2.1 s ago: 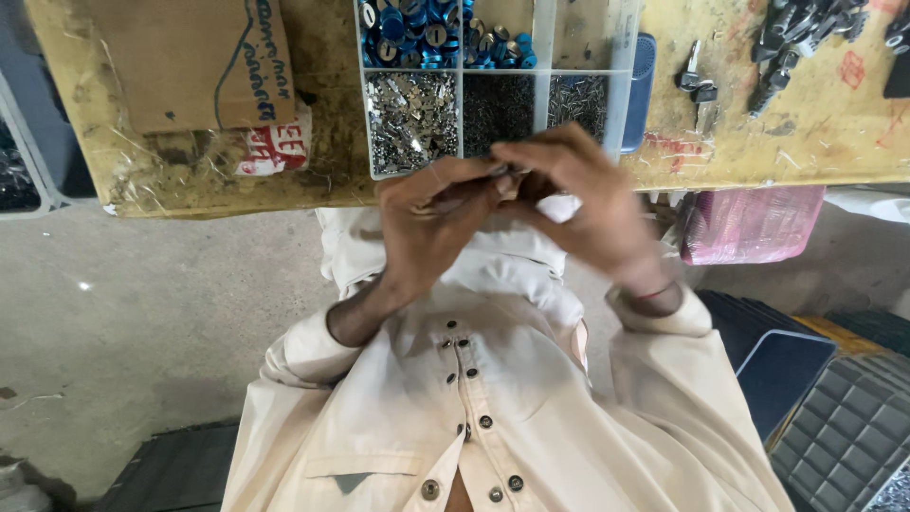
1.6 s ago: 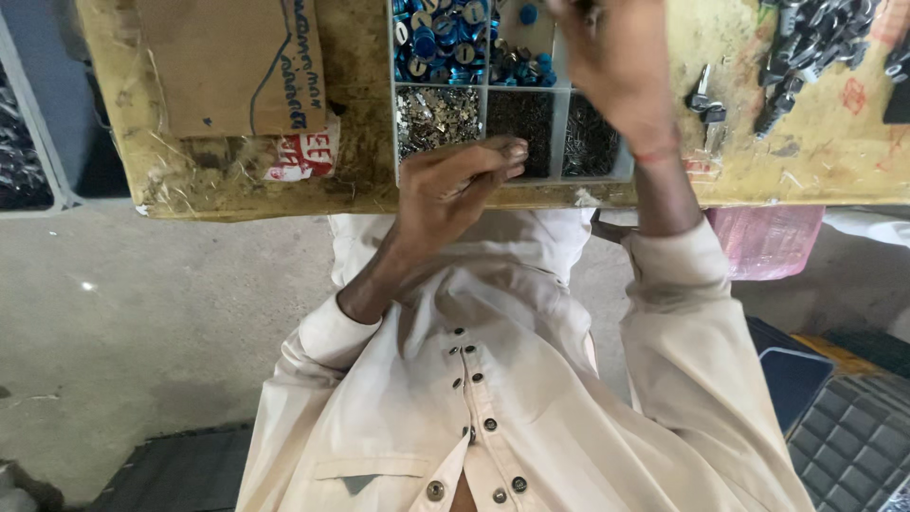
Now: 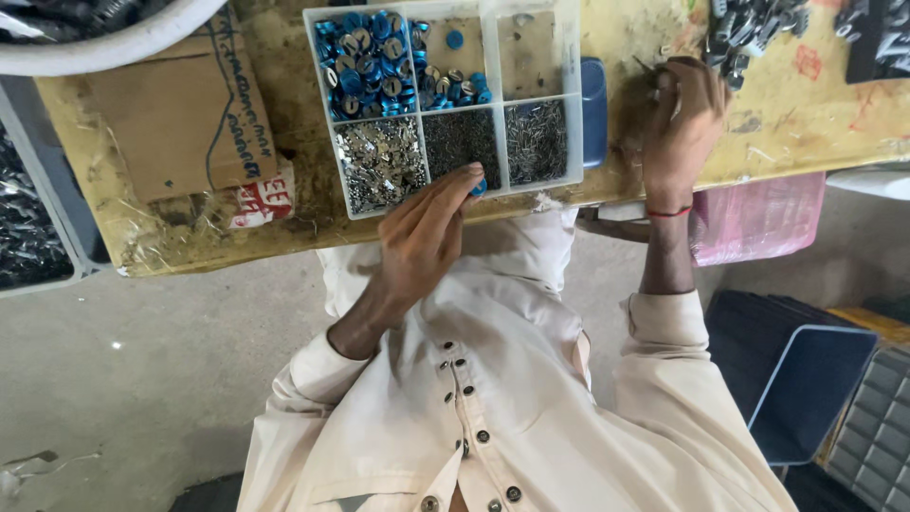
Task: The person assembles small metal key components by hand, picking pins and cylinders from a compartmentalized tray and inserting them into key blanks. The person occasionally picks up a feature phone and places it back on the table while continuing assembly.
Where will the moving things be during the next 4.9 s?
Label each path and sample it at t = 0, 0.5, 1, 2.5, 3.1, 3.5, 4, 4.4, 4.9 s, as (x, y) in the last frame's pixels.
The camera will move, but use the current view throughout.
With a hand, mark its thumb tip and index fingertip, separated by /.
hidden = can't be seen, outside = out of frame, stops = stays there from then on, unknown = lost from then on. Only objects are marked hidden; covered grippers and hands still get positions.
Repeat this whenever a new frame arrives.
blue feature phone: (593, 111) (593, 111) (593, 111) (593, 111) (593, 111) (593, 111) (593, 111) (603, 107) (663, 85)
left hand: (460, 200)/(468, 175) (456, 213)/(476, 178) (456, 235)/(460, 230) (416, 186)/(403, 157) (396, 167)/(383, 167) (396, 174)/(394, 162) stops
right hand: (670, 77)/(667, 65) (525, 187)/(507, 164) (511, 228)/(463, 176) outside (482, 160)/(482, 140) (470, 159)/(473, 146) (596, 95)/(617, 65) (607, 134)/(625, 71) (680, 96)/(669, 61)

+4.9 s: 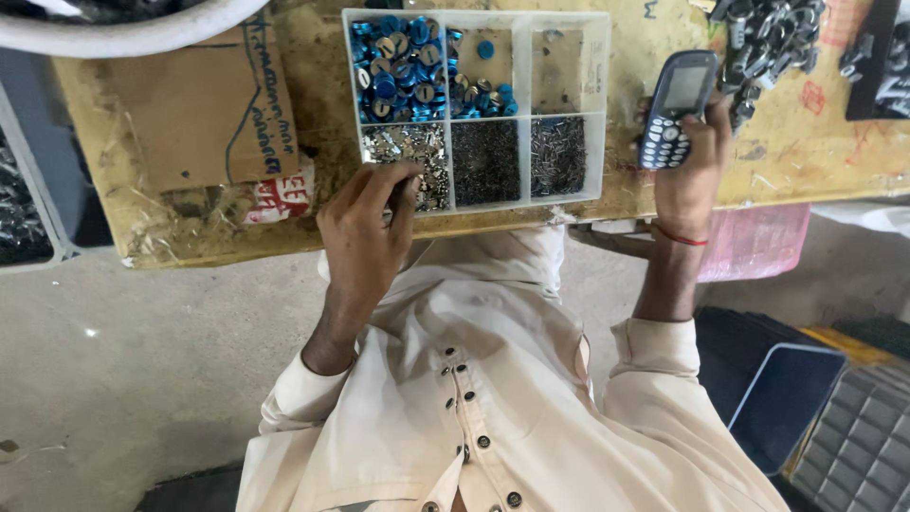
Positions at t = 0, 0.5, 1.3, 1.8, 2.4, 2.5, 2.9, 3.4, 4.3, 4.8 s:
blue feature phone: (677, 110) (645, 112) (642, 113) (640, 113) (640, 110) (640, 110) (630, 120) stops
left hand: (413, 180)/(412, 168) (386, 181)/(385, 162) (400, 184)/(400, 167) (400, 189)/(392, 186) (403, 195)/(392, 190) (402, 194)/(393, 190) (412, 197)/(401, 187) (407, 192)/(399, 188) (428, 173)/(428, 166) (432, 173)/(430, 166)
right hand: (688, 120)/(679, 85) (651, 128)/(662, 79) (644, 130)/(659, 78) (641, 131)/(660, 78) (640, 130)/(660, 75) (642, 129)/(658, 73) (627, 149)/(654, 84) (628, 149)/(647, 86) (641, 145)/(651, 88) (666, 127)/(650, 87)

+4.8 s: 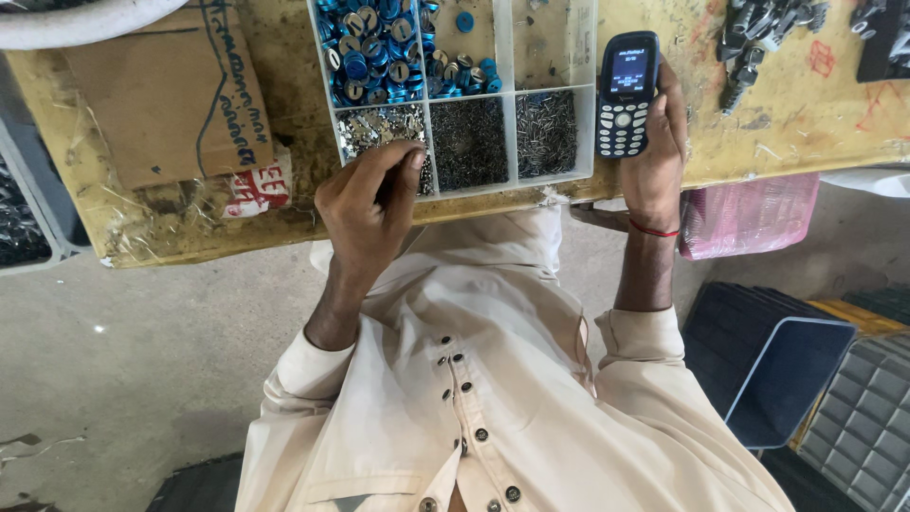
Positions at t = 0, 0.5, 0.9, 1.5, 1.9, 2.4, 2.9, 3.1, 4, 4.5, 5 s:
blue feature phone: (626, 94) (622, 96) (623, 96) (608, 95) (600, 100) stops
left hand: (418, 155)/(415, 148) (418, 156)/(414, 149) (416, 157)/(414, 150) (388, 163)/(382, 154) (373, 162)/(373, 164) (389, 162)/(382, 153) (425, 174)/(419, 170) (436, 165)/(434, 162) (469, 166)/(471, 143) (470, 167)/(472, 147) (468, 164)/(470, 155)
right hand: (667, 95)/(649, 52) (664, 95)/(646, 53) (667, 93)/(647, 52) (618, 109)/(617, 76) (515, 161)/(513, 149) (477, 153)/(478, 134) (491, 130)/(489, 126) (504, 132)/(501, 135) (497, 153)/(497, 155) (487, 161)/(490, 148) (547, 145)/(552, 139)

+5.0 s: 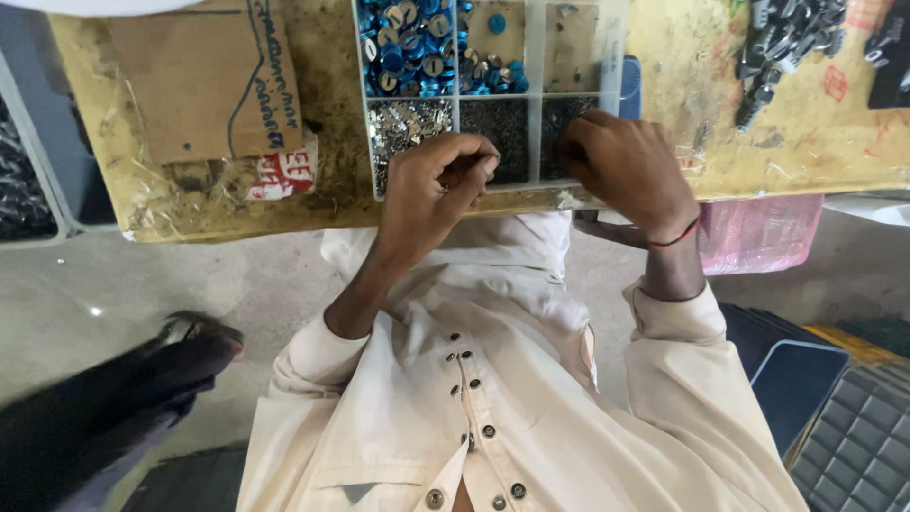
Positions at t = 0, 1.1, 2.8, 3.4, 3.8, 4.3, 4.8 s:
bunch of black-headed keys: hidden hidden hidden hidden (551, 194) (620, 143) (687, 94)
small metal lock cylinder: hidden hidden hidden hidden (520, 193) (504, 200) (511, 194)
left hand: (489, 165)/(491, 157) (485, 176)/(493, 171) (485, 188)/(484, 187) (487, 182)/(495, 176) (501, 209)/(510, 200) (489, 219)/(498, 207) (495, 211)/(506, 199)
right hand: (565, 152)/(570, 147) (502, 192)/(515, 180) unknown

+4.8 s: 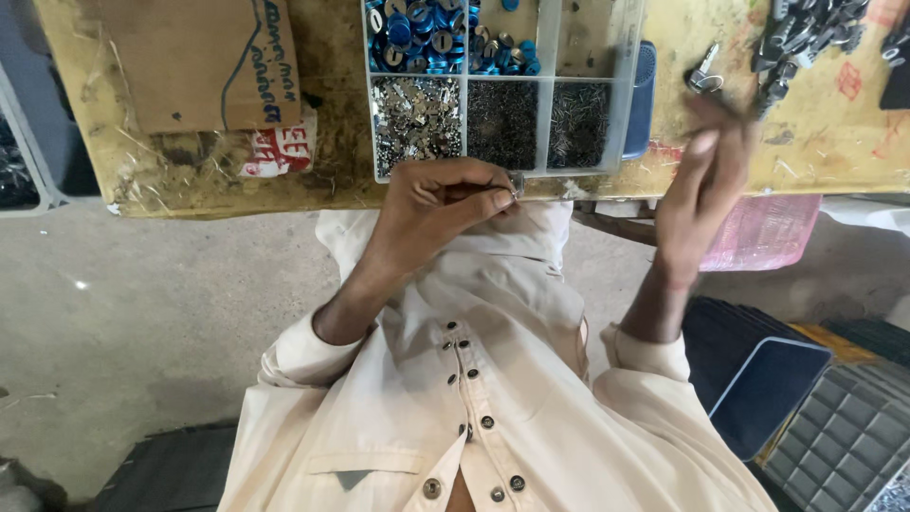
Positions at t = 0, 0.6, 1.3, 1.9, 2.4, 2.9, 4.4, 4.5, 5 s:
bunch of black-headed keys: (705, 80) (705, 80) (705, 80) (705, 80) (705, 80) (705, 80) (705, 80) (705, 80) (769, 66)
small metal lock cylinder: (516, 182) (561, 155) (526, 197) (520, 206) (515, 195) hidden hidden hidden (513, 163)
left hand: (499, 199)/(511, 187) (490, 178)/(498, 173) (505, 199)/(506, 197) (500, 210)/(496, 207) (508, 198)/(505, 193) (495, 162)/(496, 146) (498, 185)/(522, 160) (499, 195)/(523, 173) (500, 175)/(508, 153)
right hand: (704, 129)/(676, 93) (580, 152)/(560, 133) (534, 192)/(527, 180) (533, 203)/(518, 190) (533, 202)/(518, 175) (554, 18)/(546, 7) (518, 176)/(549, 148) (529, 188)/(547, 150) (820, 57)/(784, 51)

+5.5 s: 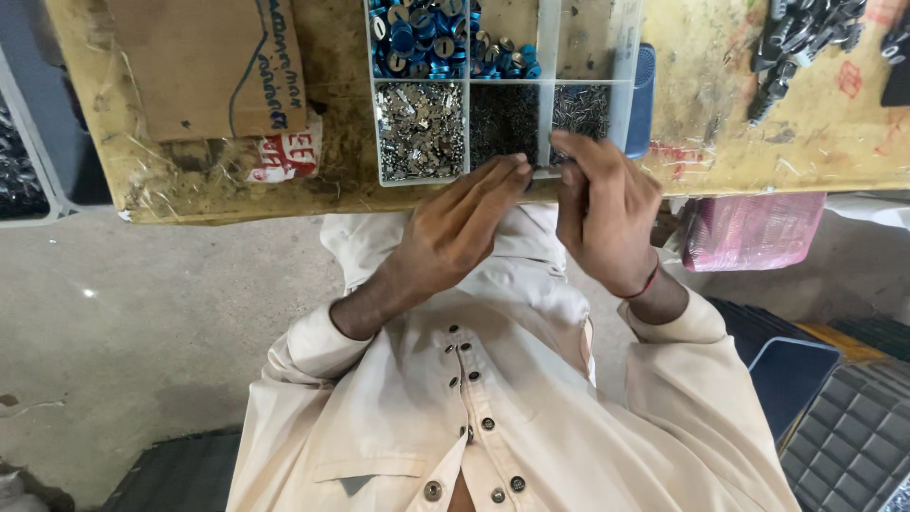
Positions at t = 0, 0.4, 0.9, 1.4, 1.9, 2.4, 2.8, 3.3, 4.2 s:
small metal lock cylinder: (516, 182) (517, 194) (518, 208) hidden hidden hidden hidden hidden hidden
left hand: (492, 193)/(522, 161) (494, 201)/(518, 163) (514, 223)/(505, 181) (430, 151)/(426, 127) (429, 146)/(423, 140) (455, 162)/(452, 150) (503, 159)/(510, 138) (504, 170)/(513, 147) (502, 178)/(507, 168)
right hand: (563, 162)/(561, 140) (563, 178)/(550, 145) (548, 226)/(522, 156) (614, 85)/(578, 70) (512, 153)/(517, 135) (518, 135)/(521, 123) (528, 160)/(527, 154) (521, 168)/(526, 158) (517, 166)/(531, 138)

